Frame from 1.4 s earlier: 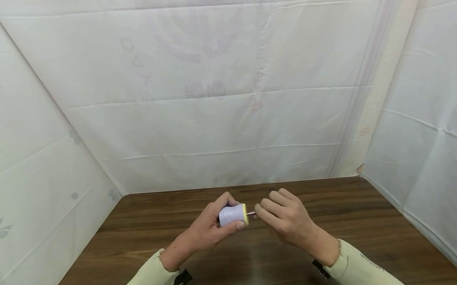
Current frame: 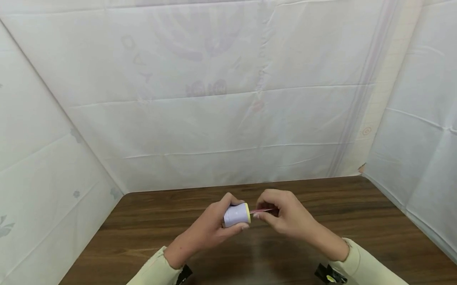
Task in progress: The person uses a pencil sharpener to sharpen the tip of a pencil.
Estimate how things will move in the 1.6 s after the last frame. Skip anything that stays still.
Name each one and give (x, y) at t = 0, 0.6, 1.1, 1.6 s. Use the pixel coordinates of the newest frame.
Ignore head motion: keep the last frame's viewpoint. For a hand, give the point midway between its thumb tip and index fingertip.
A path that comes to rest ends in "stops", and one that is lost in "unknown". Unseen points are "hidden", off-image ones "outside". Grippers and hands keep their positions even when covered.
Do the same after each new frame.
lavender pencil sharpener with yellow cap: (236, 215) (237, 215) (238, 221) (248, 233)
red pencil: (261, 211) (256, 214) (254, 218) (262, 231)
left hand: (240, 217) (239, 218) (240, 224) (249, 235)
right hand: (250, 217) (252, 212) (255, 224) (263, 236)

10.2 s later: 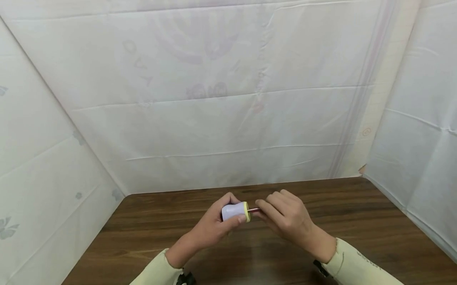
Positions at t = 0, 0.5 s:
right hand: (250, 209) (252, 220)

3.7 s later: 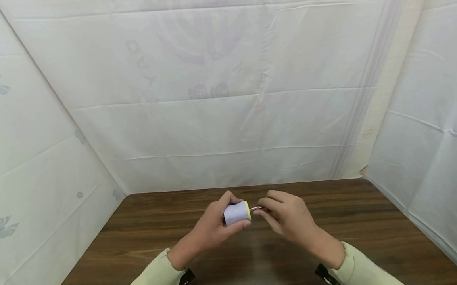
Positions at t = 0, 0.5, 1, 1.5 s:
lavender pencil sharpener with yellow cap: (237, 213) (238, 216) (240, 223) (246, 233)
red pencil: (258, 208) (257, 212) (255, 219) (259, 229)
left hand: (240, 216) (240, 218) (244, 226) (247, 234)
right hand: (249, 213) (253, 213) (255, 226) (260, 238)

